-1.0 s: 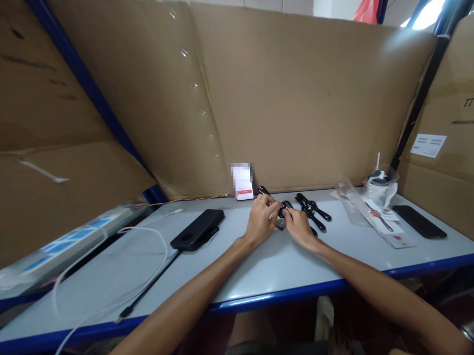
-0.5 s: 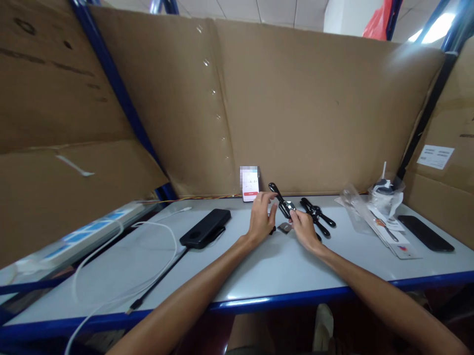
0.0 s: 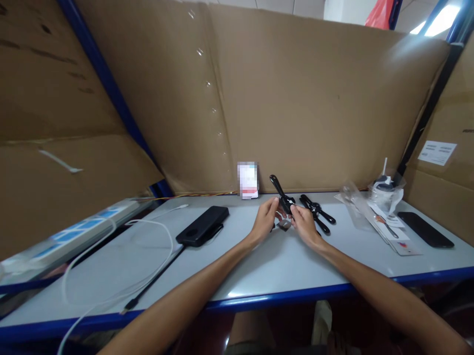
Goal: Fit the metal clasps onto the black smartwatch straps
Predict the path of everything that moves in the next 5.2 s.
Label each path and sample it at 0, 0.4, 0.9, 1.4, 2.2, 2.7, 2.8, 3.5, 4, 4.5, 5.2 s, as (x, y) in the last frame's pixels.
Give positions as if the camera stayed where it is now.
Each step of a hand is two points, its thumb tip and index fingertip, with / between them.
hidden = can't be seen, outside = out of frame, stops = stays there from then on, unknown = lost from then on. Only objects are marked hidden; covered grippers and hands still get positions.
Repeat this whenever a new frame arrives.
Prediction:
black smartwatch with strap: (286, 203) (283, 204) (287, 207) (286, 209) (321, 194) (326, 193) (319, 193) (307, 203) (329, 217) (321, 206) (318, 183)
left hand: (283, 198)/(285, 208) (286, 203)/(277, 206) (290, 206)/(284, 216) (287, 211)/(283, 216) (276, 205)/(274, 212) (274, 206)/(272, 212) (274, 206)/(273, 212) (290, 224)/(289, 225) (291, 226)/(288, 225) (292, 225)/(293, 223) (276, 198)/(276, 201)
right hand: (291, 204)/(290, 218) (290, 210)/(286, 218) (290, 213)/(290, 216) (289, 216)/(288, 218) (326, 202)/(325, 198) (329, 202)/(328, 199) (323, 203)/(321, 198) (303, 211)/(306, 212) (325, 219)/(327, 218) (328, 217)/(329, 220) (314, 187)/(315, 195)

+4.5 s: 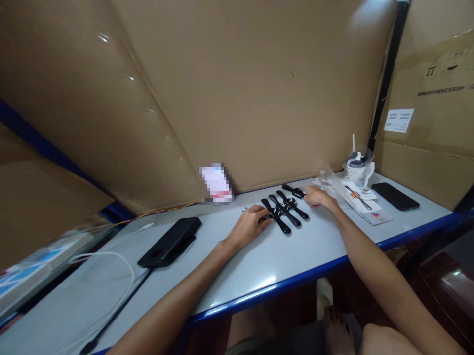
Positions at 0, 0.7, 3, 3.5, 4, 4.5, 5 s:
black smartwatch with strap: (298, 193) (287, 172) (255, 193) (249, 200) (246, 207) stops
square silver metal piece: (258, 221) (258, 221) (245, 200) (248, 200) hidden hidden hidden
left hand: (271, 218)/(273, 216) (248, 195)/(250, 198) (247, 199)/(245, 206) (248, 199)/(246, 208) (250, 198)/(245, 213) (246, 197)/(244, 209) (248, 199)/(245, 206)
right hand: (308, 202)/(309, 206) (284, 176)/(288, 184) (254, 196)/(257, 206) (254, 199)/(259, 211) (249, 206)/(256, 218) (246, 203)/(250, 217) (243, 205)/(250, 219)

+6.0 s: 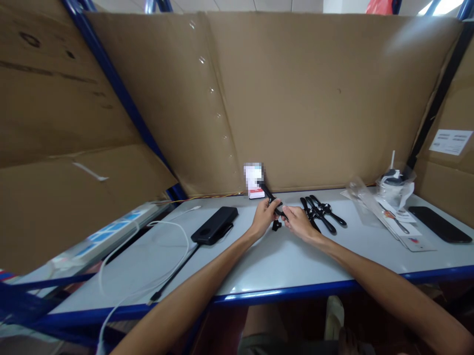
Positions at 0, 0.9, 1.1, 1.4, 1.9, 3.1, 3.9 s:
black smartwatch with strap: (278, 207) (294, 195) (294, 195) (292, 197) (286, 203) (281, 208) (280, 208)
square silver metal piece: hidden (295, 192) (294, 193) (293, 196) (288, 199) hidden hidden
small black clasp piece: (276, 225) (281, 220) (281, 218) (282, 204) (285, 205) hidden hidden
left hand: (282, 199)/(278, 207) (280, 226)/(275, 226) (284, 219)/(274, 224) (285, 204)/(277, 208) (283, 201)/(276, 206) (283, 199)/(281, 212) (281, 199)/(278, 214)

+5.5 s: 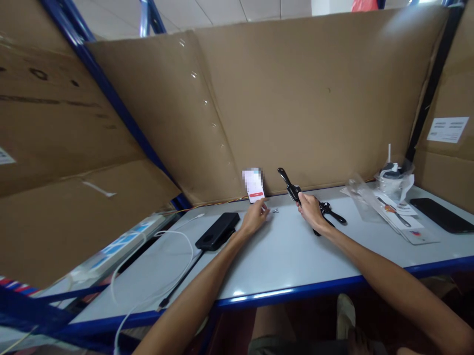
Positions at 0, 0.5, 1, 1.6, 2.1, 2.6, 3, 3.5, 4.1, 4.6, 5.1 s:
black smartwatch with strap: (295, 193) (291, 198) (291, 199) (291, 198) (291, 198) (285, 207) (285, 208) (285, 209) stops
left hand: (267, 210)/(270, 201) (268, 215)/(271, 215) (262, 218)/(270, 215) (265, 217)/(270, 218) (272, 203)/(273, 202) (283, 207)/(282, 205) (282, 208)/(283, 206) (282, 209)/(283, 208) (283, 209)/(286, 211) (285, 211)/(288, 213) (285, 209)/(282, 209)
right hand: (299, 190)/(296, 205) (297, 196)/(295, 210) (297, 197)/(296, 212) (296, 196)/(295, 211) (296, 198)/(294, 212) (289, 205)/(288, 216) (288, 208)/(288, 216) (288, 210)/(289, 216) (288, 210)/(288, 218) stops

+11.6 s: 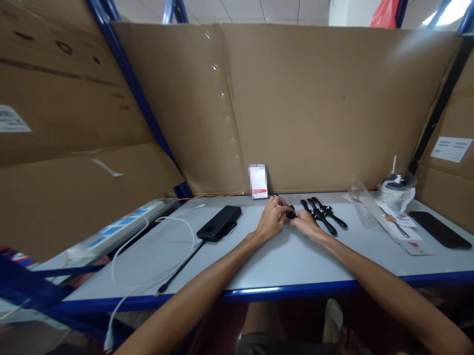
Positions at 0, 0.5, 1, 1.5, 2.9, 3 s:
black smartwatch with strap: (290, 212) (289, 211) (287, 208) (291, 202) (287, 207) (287, 209)
left hand: (283, 211)/(293, 211) (280, 208)/(288, 204) (287, 216)/(290, 204) (286, 200)/(286, 205) (286, 208)/(290, 205) (286, 208)/(290, 205)
right hand: (289, 224)/(292, 224) (289, 223)/(293, 223) (289, 210)/(291, 221) (293, 202)/(294, 213) unknown

